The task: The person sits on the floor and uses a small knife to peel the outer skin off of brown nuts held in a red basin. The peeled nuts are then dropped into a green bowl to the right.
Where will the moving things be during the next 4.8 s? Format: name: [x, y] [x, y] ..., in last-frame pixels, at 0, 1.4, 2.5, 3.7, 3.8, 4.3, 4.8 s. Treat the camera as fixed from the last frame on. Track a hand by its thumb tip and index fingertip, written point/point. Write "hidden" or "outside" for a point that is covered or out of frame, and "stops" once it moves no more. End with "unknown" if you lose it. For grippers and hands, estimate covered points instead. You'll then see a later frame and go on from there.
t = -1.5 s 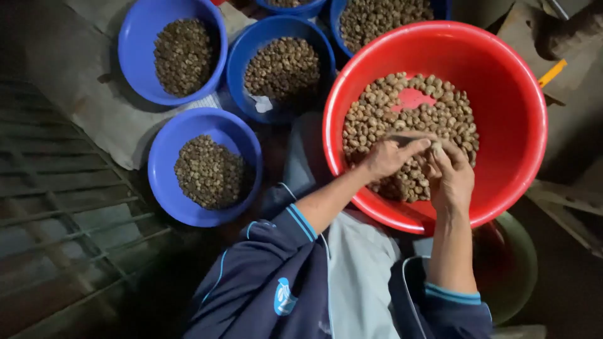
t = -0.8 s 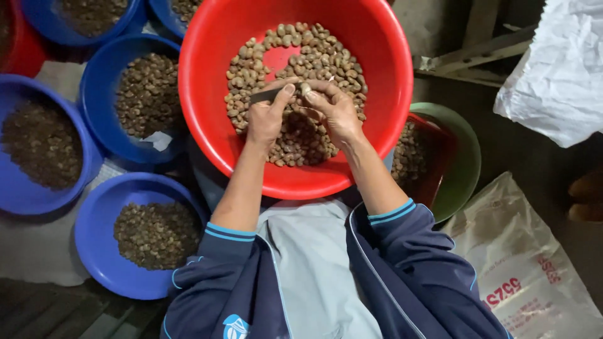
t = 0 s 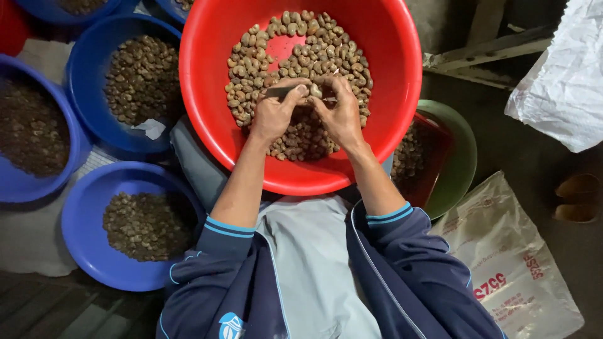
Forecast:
small dark knife: [282, 91] [278, 93] [260, 91] [268, 92] [268, 90] [263, 99] [258, 96]
brown nut: [316, 90] [312, 91] [444, 109] hidden hidden hidden hidden
left hand: [304, 87]/[310, 80] [304, 88]/[309, 82] [279, 87]/[284, 82] [278, 90]/[280, 81] [278, 88]/[280, 78] [286, 90]/[289, 76] [283, 89]/[287, 77]
right hand: [311, 96]/[318, 78] [311, 98]/[320, 72] [436, 113]/[450, 105] [329, 95]/[323, 79] [325, 97]/[328, 87] [302, 85]/[295, 77] [293, 96]/[294, 75]

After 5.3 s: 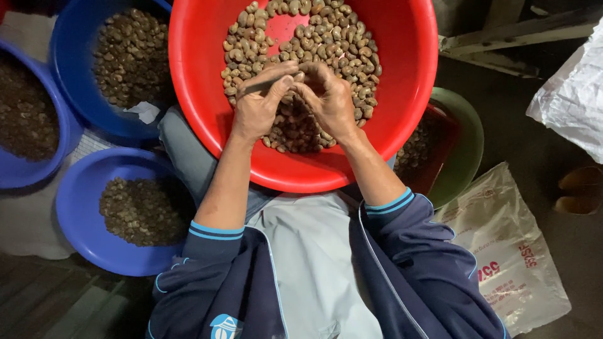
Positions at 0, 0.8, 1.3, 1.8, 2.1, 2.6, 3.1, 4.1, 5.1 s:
right hand: [293, 86]/[296, 69] [294, 85]/[302, 74] [294, 87]/[304, 73] [293, 84]/[300, 71] [296, 83]/[299, 63] [296, 84]/[301, 56] [293, 85]/[299, 58] [291, 88]/[304, 66] [293, 88]/[307, 70]

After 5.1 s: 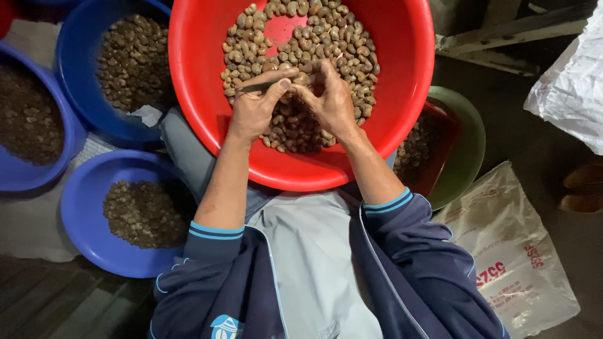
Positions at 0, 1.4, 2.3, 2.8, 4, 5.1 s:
right hand: [290, 89]/[304, 70] [417, 79]/[425, 64] [301, 76]/[294, 68] [299, 81]/[301, 67] [299, 78]/[297, 82] [448, 119]/[452, 122]

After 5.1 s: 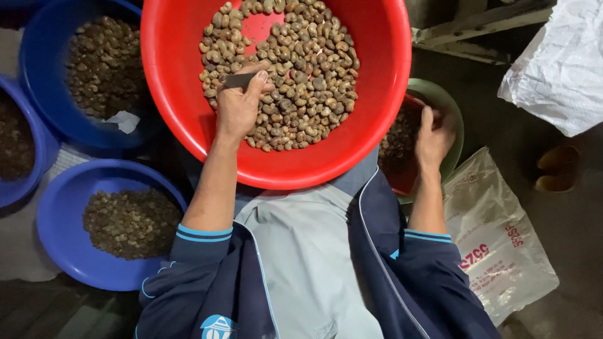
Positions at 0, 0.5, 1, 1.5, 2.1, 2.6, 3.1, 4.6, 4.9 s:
small dark knife: [240, 81] [254, 84] [246, 88] [247, 89] [244, 90] [245, 89] [239, 84] [262, 89] [262, 88]
left hand: [261, 79]/[265, 66] [268, 83]/[273, 72] [267, 76]/[275, 68] [272, 77]/[280, 67] [269, 79]/[278, 70] [271, 79]/[280, 69] [259, 75]/[267, 70] [275, 86]/[278, 74] [274, 87]/[277, 73]
right hand: [427, 110]/[432, 114] [329, 75]/[324, 61] [298, 78]/[296, 73] [293, 79]/[291, 73] [293, 81]/[290, 74] [287, 84]/[290, 72] [304, 78]/[312, 62] [320, 61]/[316, 51] [324, 68]/[325, 61]

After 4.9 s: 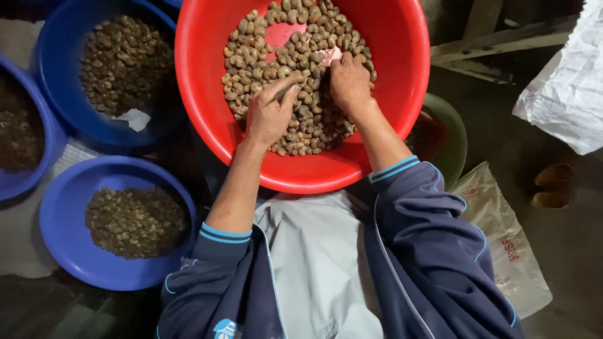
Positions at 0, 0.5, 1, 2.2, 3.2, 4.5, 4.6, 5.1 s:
small dark knife: [283, 91] [271, 92] stops
right hand: [339, 74]/[340, 68] [313, 78]/[306, 73] [303, 93]/[303, 70] [303, 93]/[302, 63] [311, 89]/[307, 64] [308, 91]/[302, 73] [313, 91]/[301, 81] [310, 88]/[300, 85]

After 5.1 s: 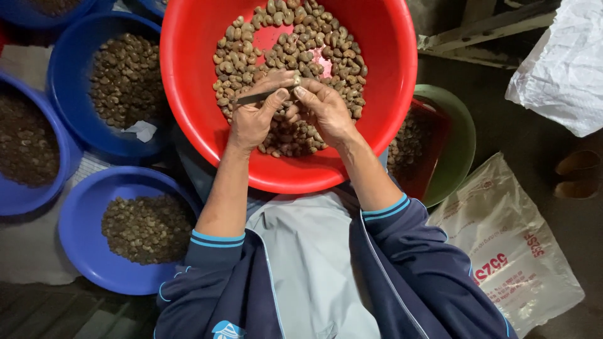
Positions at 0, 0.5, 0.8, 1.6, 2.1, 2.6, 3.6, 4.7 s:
small dark knife: [256, 97] [256, 99] [251, 94] [251, 92] [244, 89] [248, 89] [260, 97] [252, 95]
brown nut: [296, 81] [296, 84] [318, 84] hidden hidden hidden hidden hidden
left hand: [285, 88]/[293, 78] [288, 91]/[295, 82] [278, 84]/[285, 76] [270, 84]/[278, 75] [258, 80]/[256, 65] [265, 80]/[266, 64] [285, 86]/[292, 78] [279, 85]/[288, 77]
right hand: [300, 89]/[291, 87] [298, 91]/[290, 88] [325, 78]/[314, 80] [448, 107]/[458, 97] [284, 82]/[283, 74] [294, 88]/[291, 71] [291, 93]/[291, 69] [284, 93]/[291, 71]

